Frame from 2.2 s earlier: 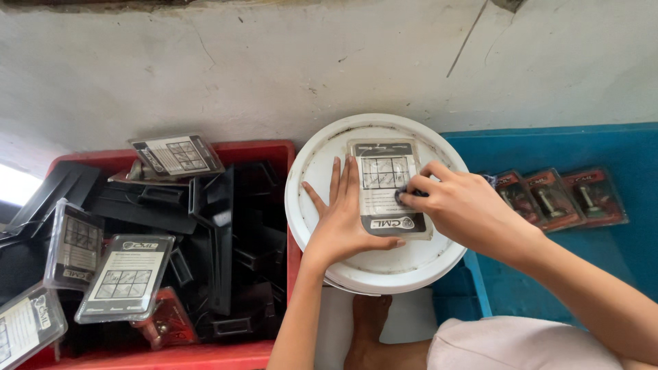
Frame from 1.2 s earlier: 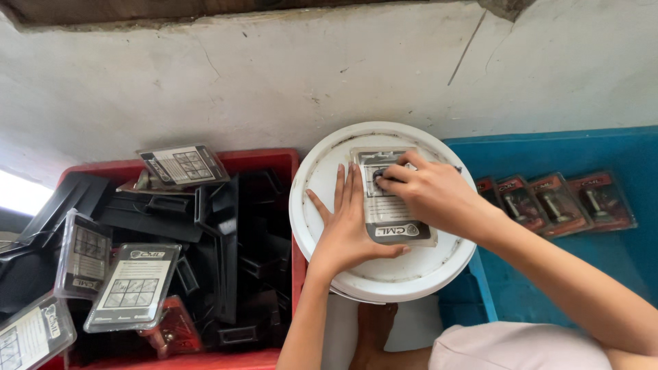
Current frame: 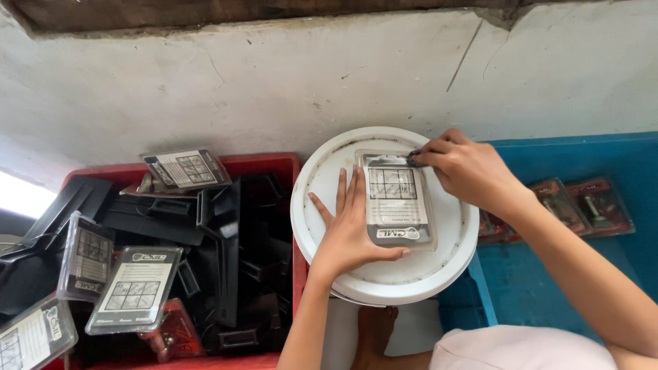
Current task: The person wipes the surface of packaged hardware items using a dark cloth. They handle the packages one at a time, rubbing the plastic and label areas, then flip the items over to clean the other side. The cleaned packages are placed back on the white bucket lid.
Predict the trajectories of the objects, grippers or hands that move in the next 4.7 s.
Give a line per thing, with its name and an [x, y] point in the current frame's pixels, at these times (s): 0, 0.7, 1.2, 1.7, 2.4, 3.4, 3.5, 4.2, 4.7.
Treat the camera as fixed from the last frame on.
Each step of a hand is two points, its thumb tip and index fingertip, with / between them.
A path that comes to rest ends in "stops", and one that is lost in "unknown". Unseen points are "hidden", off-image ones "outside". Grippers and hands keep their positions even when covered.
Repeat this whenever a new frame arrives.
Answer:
dark patterned cloth: [416, 159] [382, 157] [388, 157] [400, 157] [386, 157] [388, 159] [413, 160] [427, 197] [431, 169]
right hand: [436, 163]/[423, 165] [408, 166]/[385, 168] [416, 166]/[395, 167] [426, 162]/[404, 167] [411, 163]/[391, 167] [410, 162]/[393, 166] [433, 158]/[416, 166] [442, 204]/[428, 209] [436, 169]/[419, 166]

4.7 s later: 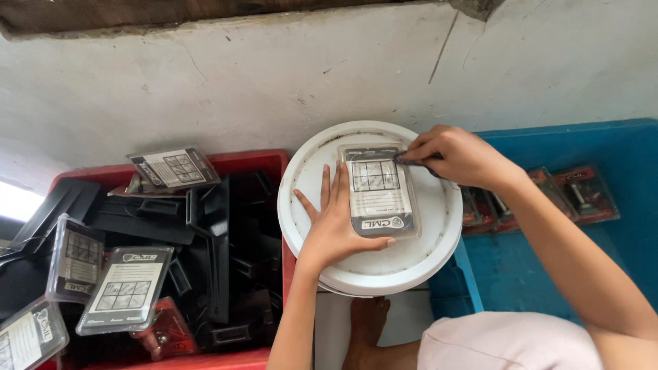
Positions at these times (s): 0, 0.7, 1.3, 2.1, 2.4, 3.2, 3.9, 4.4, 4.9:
dark patterned cloth: [413, 161] [406, 164] [419, 203] [421, 197] [412, 173] [418, 186] [409, 158] [424, 195] [424, 190]
right hand: [418, 161]/[402, 159] [421, 169]/[408, 172] [414, 210]/[412, 215] [414, 203]/[410, 202] [409, 180]/[411, 178] [414, 192]/[414, 194] [402, 162]/[403, 162] [412, 204]/[409, 203] [410, 199]/[411, 198]

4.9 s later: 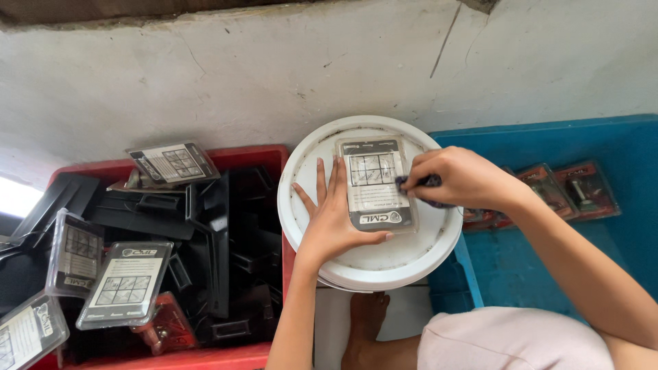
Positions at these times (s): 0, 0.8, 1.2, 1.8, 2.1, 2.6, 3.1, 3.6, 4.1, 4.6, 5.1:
dark patterned cloth: [425, 185] [426, 200] [395, 218] [387, 219] [364, 219] [396, 211] [419, 174] [421, 178] [399, 143] [411, 163] [395, 149]
right hand: [411, 194]/[411, 194] [416, 209]/[414, 209] [399, 226]/[402, 230] [396, 227]/[397, 229] [380, 220]/[380, 227] [409, 217]/[409, 220] [415, 180]/[417, 179] [404, 183]/[405, 179] [394, 143]/[394, 140] [403, 161]/[400, 158] [397, 152]/[400, 151]

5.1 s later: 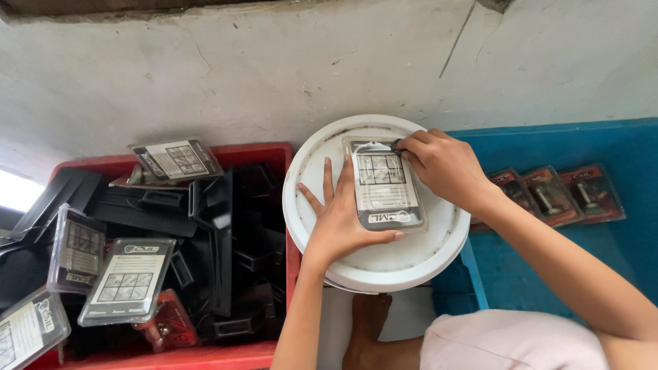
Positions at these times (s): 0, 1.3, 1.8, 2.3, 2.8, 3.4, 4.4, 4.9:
dark patterned cloth: [402, 149] [390, 160] [387, 171] [380, 172] [401, 163] [394, 204] [381, 195] [399, 193]
right hand: [404, 153]/[407, 152] [394, 160]/[396, 161] [383, 174]/[385, 171] [380, 176]/[381, 175] [394, 167]/[396, 164] [392, 208]/[391, 205] [398, 206]/[387, 203] [416, 199]/[410, 198]

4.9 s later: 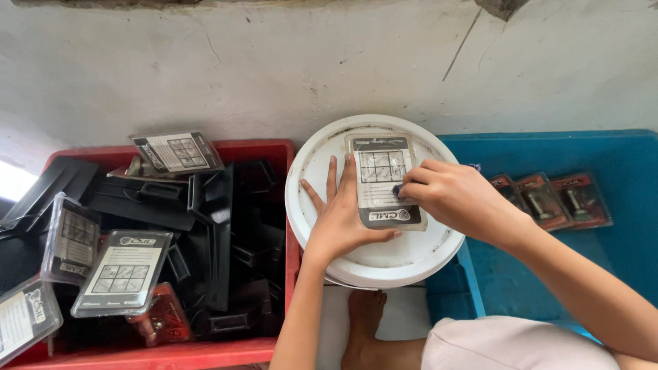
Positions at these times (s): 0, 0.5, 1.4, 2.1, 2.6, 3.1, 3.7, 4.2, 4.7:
dark patterned cloth: [401, 192] [392, 165] [375, 162] [411, 146] [381, 144] [377, 145] [424, 182] [430, 209] [434, 164]
right hand: [418, 198]/[412, 197] [402, 170]/[403, 171] [379, 164]/[382, 165] [425, 148]/[418, 146] [398, 145]/[387, 146] [395, 145]/[381, 148] [425, 189]/[426, 189] [426, 218]/[425, 215] [420, 165]/[421, 165]

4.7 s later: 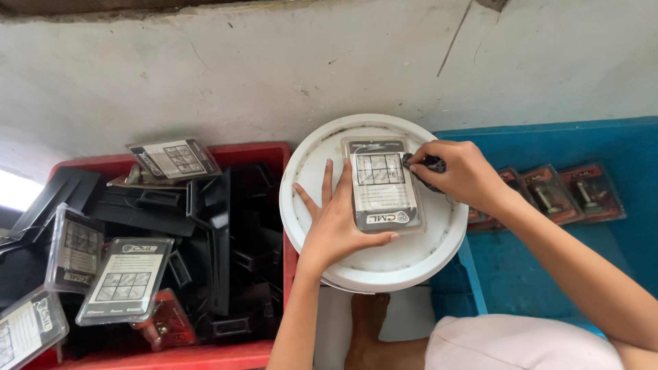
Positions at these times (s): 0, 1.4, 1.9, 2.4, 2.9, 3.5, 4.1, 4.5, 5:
dark patterned cloth: [427, 165] [393, 220] [366, 219] [393, 214] [431, 175] [454, 208] stops
left hand: [401, 242]/[349, 161] [400, 240]/[348, 162] [388, 237]/[346, 164] [399, 237]/[345, 162] [400, 240]/[342, 163] [394, 239]/[342, 163] [381, 220]/[369, 184] [393, 234]/[368, 188] [327, 218]/[341, 190]
right hand: [414, 166]/[415, 165] [405, 229]/[409, 229] [370, 232]/[381, 231] [406, 220]/[407, 218] [425, 172]/[424, 166] [383, 147]/[375, 120] [365, 166]/[361, 154] [377, 164]/[358, 158] [380, 194]/[369, 179]

